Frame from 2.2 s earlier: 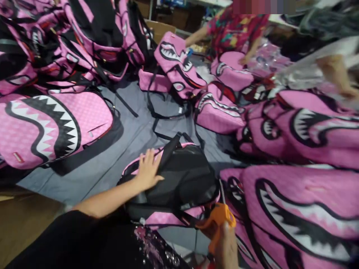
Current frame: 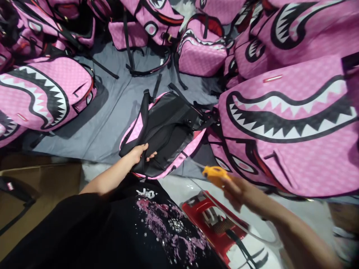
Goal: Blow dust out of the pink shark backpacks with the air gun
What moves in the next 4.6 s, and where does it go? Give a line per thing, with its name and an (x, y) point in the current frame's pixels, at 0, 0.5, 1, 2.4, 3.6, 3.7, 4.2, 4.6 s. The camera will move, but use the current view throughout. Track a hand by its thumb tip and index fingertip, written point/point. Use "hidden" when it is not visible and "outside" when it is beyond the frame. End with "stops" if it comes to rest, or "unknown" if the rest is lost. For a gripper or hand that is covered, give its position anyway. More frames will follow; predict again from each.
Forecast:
orange air gun: (216, 175) (215, 149) (162, 198) (159, 193) (139, 194) (141, 194) (143, 190) (151, 186)
pink shark backpack: (165, 134) (160, 135) (159, 137) (157, 133) (157, 136) (158, 134) (137, 116) (117, 122)
left hand: (148, 144)/(151, 147) (161, 156)/(160, 144) (127, 135)/(130, 136) (121, 130)/(133, 137) (143, 164)/(154, 155) (146, 160)/(157, 152) (134, 152)/(136, 148) (121, 169)/(128, 152)
right hand: (223, 174)/(226, 191) (203, 156)/(209, 159) (161, 205)/(165, 205) (154, 195)/(154, 195) (139, 197)/(142, 194) (140, 196)/(142, 193) (137, 195)/(145, 187) (146, 192)/(150, 188)

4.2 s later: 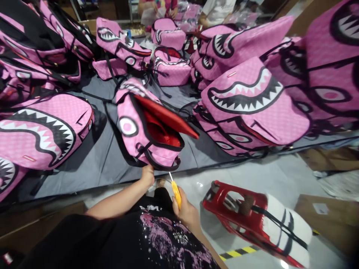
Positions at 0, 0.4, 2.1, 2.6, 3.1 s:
orange air gun: (176, 193) (179, 188) hidden hidden (188, 178)
pink shark backpack: (149, 126) (131, 136) (158, 125) (149, 132) (150, 128)
left hand: (156, 158)/(155, 154) (147, 180)/(149, 160) (173, 133)/(158, 140) (143, 126)/(137, 137) (148, 121)/(142, 130)

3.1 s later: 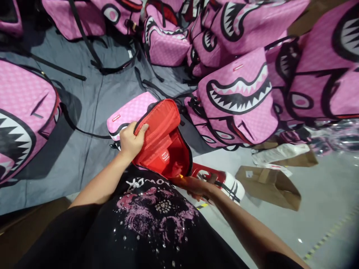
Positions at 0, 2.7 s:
orange air gun: (181, 178) (168, 133)
pink shark backpack: (149, 134) (152, 126)
left hand: (147, 125)/(137, 136) (173, 172)/(173, 173)
right hand: (179, 178)/(186, 183) (167, 138)/(180, 132)

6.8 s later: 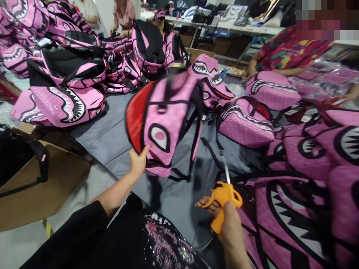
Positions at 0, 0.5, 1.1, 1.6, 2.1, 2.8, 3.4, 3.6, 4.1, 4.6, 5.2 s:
orange air gun: (224, 199) (204, 205) (170, 175) (175, 167) (188, 170) (211, 177) (215, 175) (208, 187) (174, 236) (172, 211) (170, 204)
pink shark backpack: (165, 121) (164, 171) (164, 168) (162, 166) (166, 165) (162, 167) (168, 163) (169, 164) (167, 165) (165, 159) (166, 159)
left hand: (150, 148)/(149, 146) (149, 176)/(145, 163) (143, 176)/(145, 165) (143, 175)/(145, 165) (130, 162)/(136, 168) (159, 196)/(161, 179) (157, 180)/(159, 180) (161, 183)/(162, 175) (137, 167)/(138, 170) (138, 163)/(141, 166) (139, 157)/(145, 161)
right hand: (226, 199)/(210, 193) (203, 207)/(198, 210) (172, 170)/(174, 173) (172, 171)/(177, 172) unknown

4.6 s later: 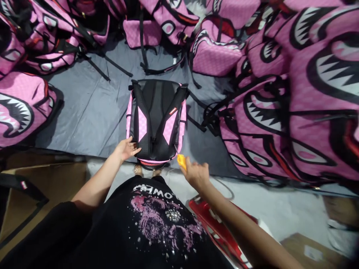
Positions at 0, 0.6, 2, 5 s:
orange air gun: (182, 161) (177, 157) (165, 185) hidden
left hand: (133, 139)/(138, 140) (131, 133)/(139, 133) (134, 130)/(144, 131) (165, 123)/(164, 127)
right hand: (181, 167)/(187, 160) (177, 162)/(181, 155) (168, 191)/(169, 185) unknown

